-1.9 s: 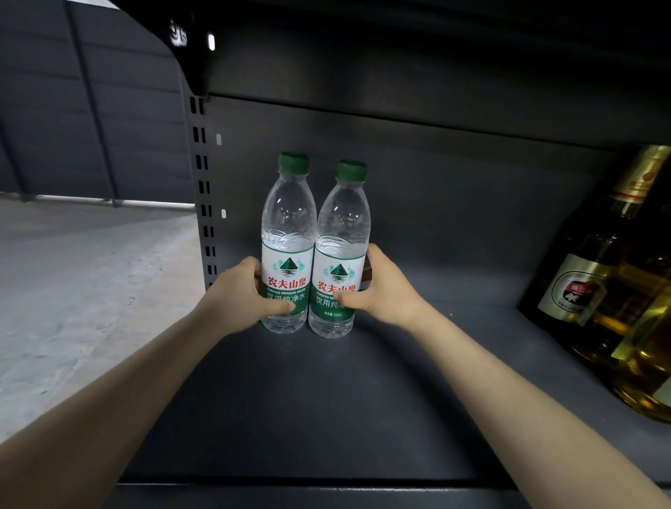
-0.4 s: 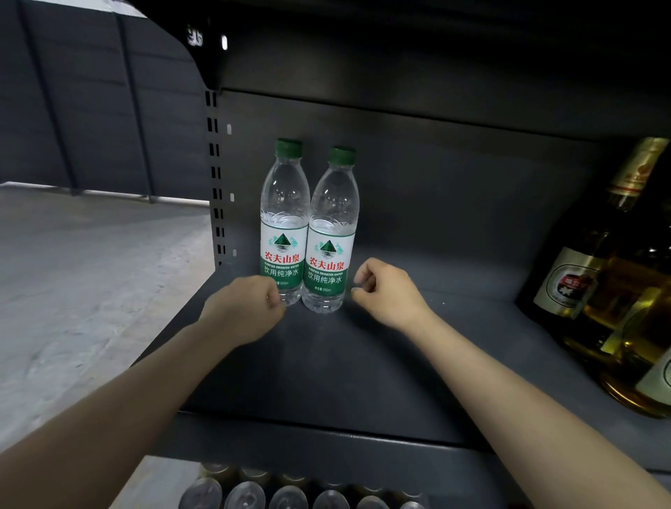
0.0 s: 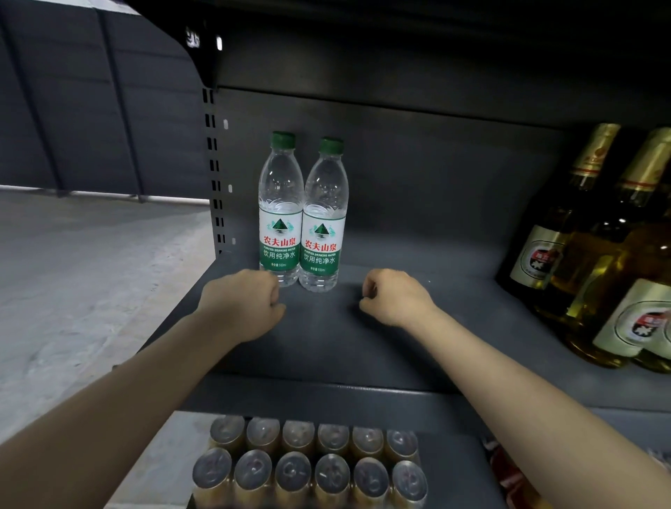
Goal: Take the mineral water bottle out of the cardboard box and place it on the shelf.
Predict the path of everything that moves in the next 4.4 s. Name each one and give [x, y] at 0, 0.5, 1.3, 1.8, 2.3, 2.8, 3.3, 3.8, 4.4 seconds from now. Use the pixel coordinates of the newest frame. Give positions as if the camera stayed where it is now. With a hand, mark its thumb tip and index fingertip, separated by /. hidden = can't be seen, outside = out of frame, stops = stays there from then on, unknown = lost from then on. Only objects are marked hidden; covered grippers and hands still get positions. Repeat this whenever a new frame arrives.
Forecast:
left hand: [282, 294]/[272, 299] [301, 335]/[304, 343] outside outside outside outside outside outside outside
right hand: [363, 298]/[365, 295] [431, 338]/[437, 325] outside outside outside outside outside outside outside

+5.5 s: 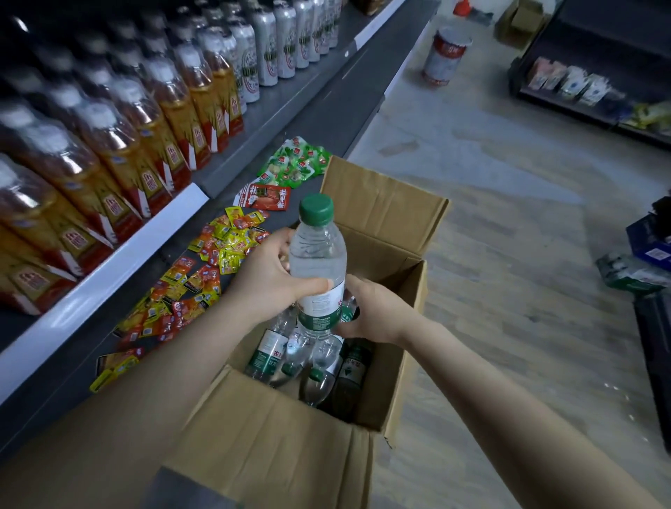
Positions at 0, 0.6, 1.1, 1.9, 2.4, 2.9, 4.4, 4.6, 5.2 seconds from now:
green-capped clear water bottle: [318, 271] [316, 236] [275, 239] outside hidden hidden hidden hidden hidden
left hand: [333, 287]/[316, 245] [344, 268]/[324, 185] [314, 241]/[240, 118] unknown
right hand: [328, 329]/[329, 286] [313, 342]/[311, 277] [253, 369]/[288, 280] [152, 385]/[144, 283] unknown

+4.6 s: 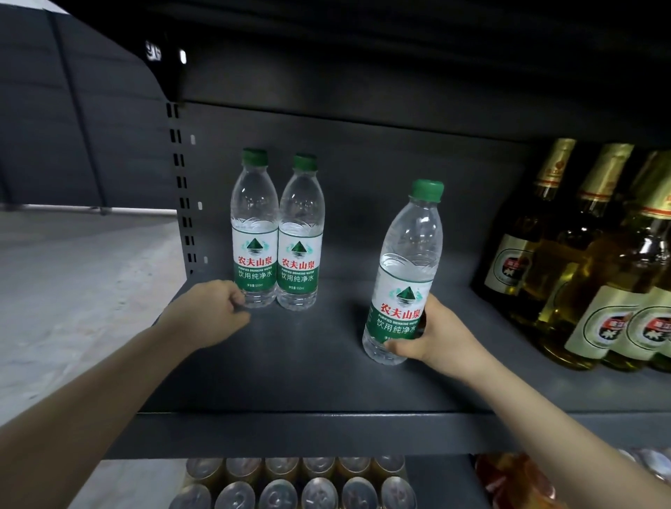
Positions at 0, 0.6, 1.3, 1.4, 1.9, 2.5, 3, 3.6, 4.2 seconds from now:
green-capped clear water bottle: [405, 275] [379, 252] [345, 236] stops
left hand: [247, 308]/[243, 301] [254, 288]/[229, 260] [258, 288]/[238, 256] [257, 287]/[238, 256] [253, 288]/[235, 258] [254, 288]/[238, 263] [252, 288]/[236, 265] [268, 317]/[266, 305] [314, 346]/[319, 329]
right hand: [383, 349]/[390, 306] [362, 317]/[373, 285] [339, 297]/[348, 267] [338, 297]/[347, 267] [334, 298]/[350, 266] [333, 303]/[347, 270] [331, 302]/[344, 268] [360, 319]/[359, 303] [416, 362]/[413, 340]

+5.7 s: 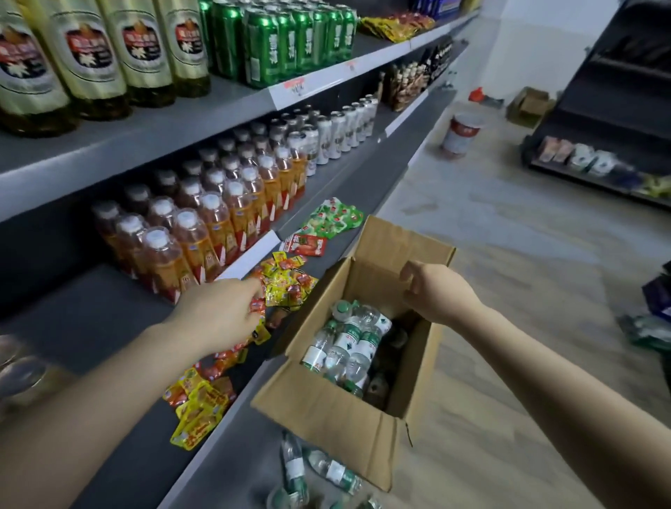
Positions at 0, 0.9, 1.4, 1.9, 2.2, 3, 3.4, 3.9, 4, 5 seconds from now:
green-capped clear water bottle: [342, 311] [342, 311] [342, 311] [341, 311] [339, 312] [348, 305] [354, 299] [347, 264] [342, 255] [282, 240]
left hand: [259, 301]/[260, 289] [330, 336]/[330, 330] [334, 350]/[337, 346] [328, 357]/[329, 356] [327, 363]/[327, 362] [328, 357]/[328, 356] [327, 335]/[328, 333] [334, 312]/[326, 278] [331, 311]/[326, 279] [298, 315]/[279, 272]
right hand: [405, 291]/[404, 277] [400, 331]/[398, 323] [361, 327]/[368, 315] [342, 322]/[350, 305] [337, 320]/[342, 301] [349, 305]/[355, 293] [354, 297]/[359, 282] [348, 265]/[352, 238] [343, 257]/[346, 228] [281, 234]/[278, 198]

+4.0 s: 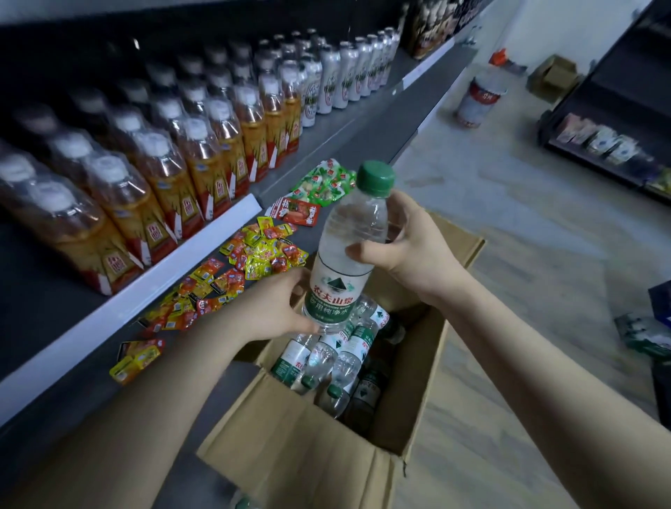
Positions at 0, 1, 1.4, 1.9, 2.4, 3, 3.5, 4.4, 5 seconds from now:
green-capped clear water bottle: [347, 250] [239, 233] [31, 216] hidden hidden hidden hidden hidden hidden
left hand: [323, 328]/[318, 276] [266, 363]/[241, 279] [109, 429]/[93, 283] outside unknown
right hand: [349, 254]/[357, 208] [226, 228]/[231, 141] outside/[22, 140] unknown

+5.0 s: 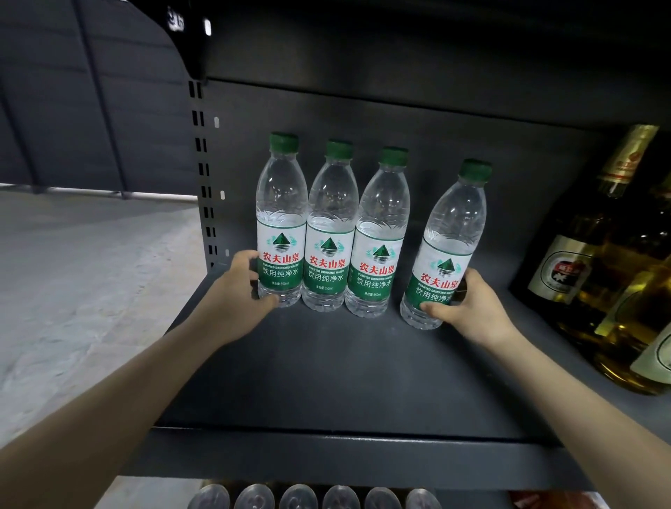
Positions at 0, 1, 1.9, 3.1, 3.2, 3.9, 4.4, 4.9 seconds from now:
green-capped clear water bottle: [448, 247] [433, 241] [431, 240] [430, 250] [430, 250] [430, 250] hidden hidden
left hand: [280, 292]/[261, 248] [273, 297]/[259, 252] [274, 300]/[262, 273] [419, 398]/[424, 378] [456, 419]/[463, 399] outside outside outside
right hand: [421, 307]/[441, 275] [412, 307]/[435, 276] [414, 308]/[436, 282] [584, 444]/[583, 404] [642, 488]/[632, 439] outside outside outside

